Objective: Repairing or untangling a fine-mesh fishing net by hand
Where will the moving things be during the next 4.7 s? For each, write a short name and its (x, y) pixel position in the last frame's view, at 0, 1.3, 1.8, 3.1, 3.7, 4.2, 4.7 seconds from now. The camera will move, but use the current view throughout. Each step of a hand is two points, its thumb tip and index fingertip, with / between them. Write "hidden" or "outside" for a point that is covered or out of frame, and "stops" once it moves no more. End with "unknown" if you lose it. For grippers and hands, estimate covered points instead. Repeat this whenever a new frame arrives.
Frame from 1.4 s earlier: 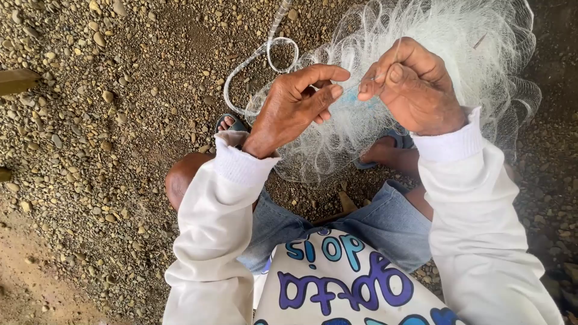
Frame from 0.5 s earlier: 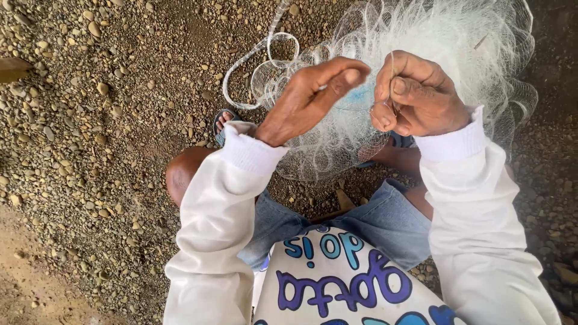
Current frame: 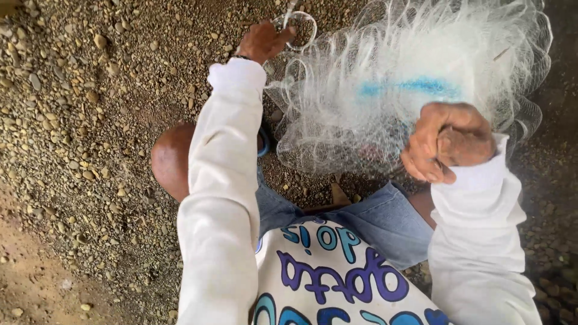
white fine-mesh fishing net: (411, 86) (412, 88) (420, 94) (428, 64) (415, 67) (412, 72) (418, 79)
thin clear nylon line: hidden (549, 34) outside hidden hidden hidden hidden
left hand: (297, 28)/(278, 49) (292, 150)/(285, 140) (274, 155)/(271, 152) (295, 72)/(294, 72) (297, 89)/(293, 86) (267, 28)/(257, 33) (264, 56)/(258, 67)
right hand: (437, 150)/(429, 161) (531, 65)/(516, 64) outside/(572, 78) (442, 183)/(440, 196) (440, 189)/(438, 202) (432, 181)/(432, 191) (455, 169)/(453, 178)

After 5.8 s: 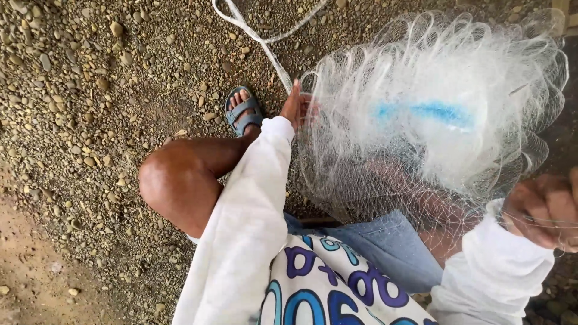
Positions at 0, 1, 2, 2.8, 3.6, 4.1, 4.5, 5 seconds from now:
white fine-mesh fishing net: (429, 117) (430, 120) (544, 152) (575, 151) (557, 154) (541, 149) (543, 150) (539, 146)
thin clear nylon line: hidden hidden (524, 124) (520, 104) (556, 101) (526, 107) (501, 108) (490, 114)
left hand: (295, 79)/(315, 99) (264, 126)/(262, 130) (482, 148)/(487, 149) (479, 113)/(471, 115) (465, 110)/(460, 113) (458, 100)/(455, 104) stops
right hand: outside outside (533, 133)/(511, 133) (517, 115)/(506, 108) (561, 110)/(560, 97) (535, 115)/(527, 104) (510, 114)/(511, 102) (498, 119)/(500, 112)

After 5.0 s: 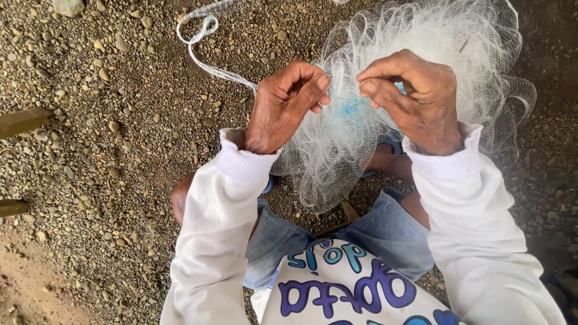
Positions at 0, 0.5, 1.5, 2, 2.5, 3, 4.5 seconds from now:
white fine-mesh fishing net: (402, 90) (397, 86) (388, 82) (392, 84) (385, 85) (386, 86) (379, 89)
thin clear nylon line: (354, 81) (338, 92) (344, 73) (351, 73) (342, 90) (328, 96) (337, 88)
left hand: (325, 82)/(327, 87) (322, 80)/(322, 86) (311, 83)/(325, 79) (321, 93)/(324, 97) (313, 84)/(316, 87) (325, 93)/(328, 92) (311, 98)/(311, 106)
right hand: (360, 83)/(362, 77) (356, 85)/(356, 94) (350, 86)/(350, 81) (355, 79)/(353, 82) (344, 96)/(346, 99) (341, 99)/(337, 97) (357, 81)/(356, 74)

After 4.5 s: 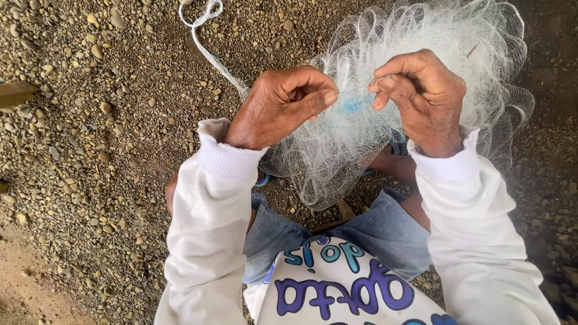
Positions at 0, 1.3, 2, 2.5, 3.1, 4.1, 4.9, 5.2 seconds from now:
white fine-mesh fishing net: (406, 90) (403, 90) (413, 92) (409, 91) (409, 89) (417, 89) (422, 92) (421, 92)
thin clear nylon line: (361, 86) (350, 84) (350, 77) (323, 62) (328, 80) (358, 83) (381, 78) (378, 81)
left hand: (334, 94)/(332, 102) (331, 78)/(336, 78) (343, 76)/(350, 69) (305, 54)/(308, 38) (317, 65)/(323, 50) (345, 89)/(354, 76) (347, 97)/(354, 92) (345, 91)/(350, 88)
right hand: (382, 80)/(381, 72) (375, 83)/(369, 83) (359, 82)/(353, 83) (355, 88)/(351, 86) (337, 108)/(336, 106) (355, 92)/(354, 62) (394, 61)/(392, 60) (389, 64)/(391, 60)

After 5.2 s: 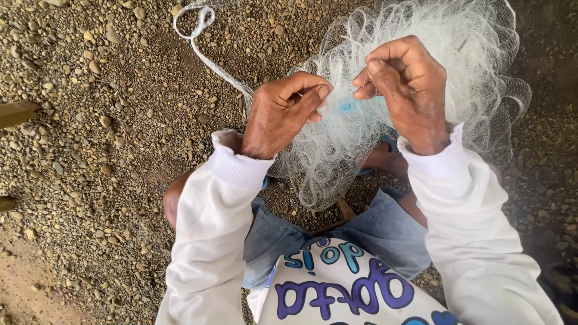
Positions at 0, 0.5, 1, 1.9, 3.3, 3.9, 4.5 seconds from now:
thin clear nylon line: (359, 81) (340, 77) (330, 81) (342, 66) (340, 70) (332, 84) (322, 85)
left hand: (327, 93)/(333, 90) (310, 77)/(313, 78) (304, 74)/(309, 79) (309, 79)/(311, 85) (308, 76)/(311, 81) (301, 73)/(308, 74) (293, 69)/(299, 70)
right hand: (369, 64)/(370, 61) (353, 81)/(353, 76) (348, 93)/(347, 88) (355, 82)/(353, 78) (358, 88)/(353, 77) (344, 105)/(337, 80) (343, 114)/(335, 69)

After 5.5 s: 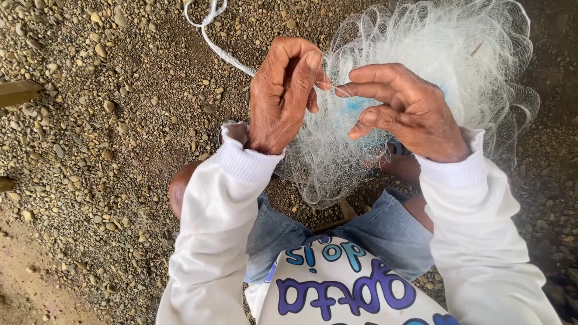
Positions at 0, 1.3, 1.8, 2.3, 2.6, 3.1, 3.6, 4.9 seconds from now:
thin clear nylon line: (334, 87) (339, 97) (338, 100) (336, 110) (337, 105) (343, 97) (350, 91) (345, 92)
left hand: (313, 59)/(319, 62) (310, 60)/(315, 59) (312, 59)/(316, 64) (317, 63)/(321, 67) (317, 63)/(321, 69) (316, 59)/(319, 65) (319, 57)/(321, 64) (331, 77)/(334, 81)
right hand: (363, 119)/(352, 76) (366, 120)/(355, 88) (364, 122)/(352, 101) (361, 123)/(352, 109) (363, 116)/(356, 108) (368, 115)/(355, 108) (365, 105)/(356, 108) (364, 110)/(351, 108)

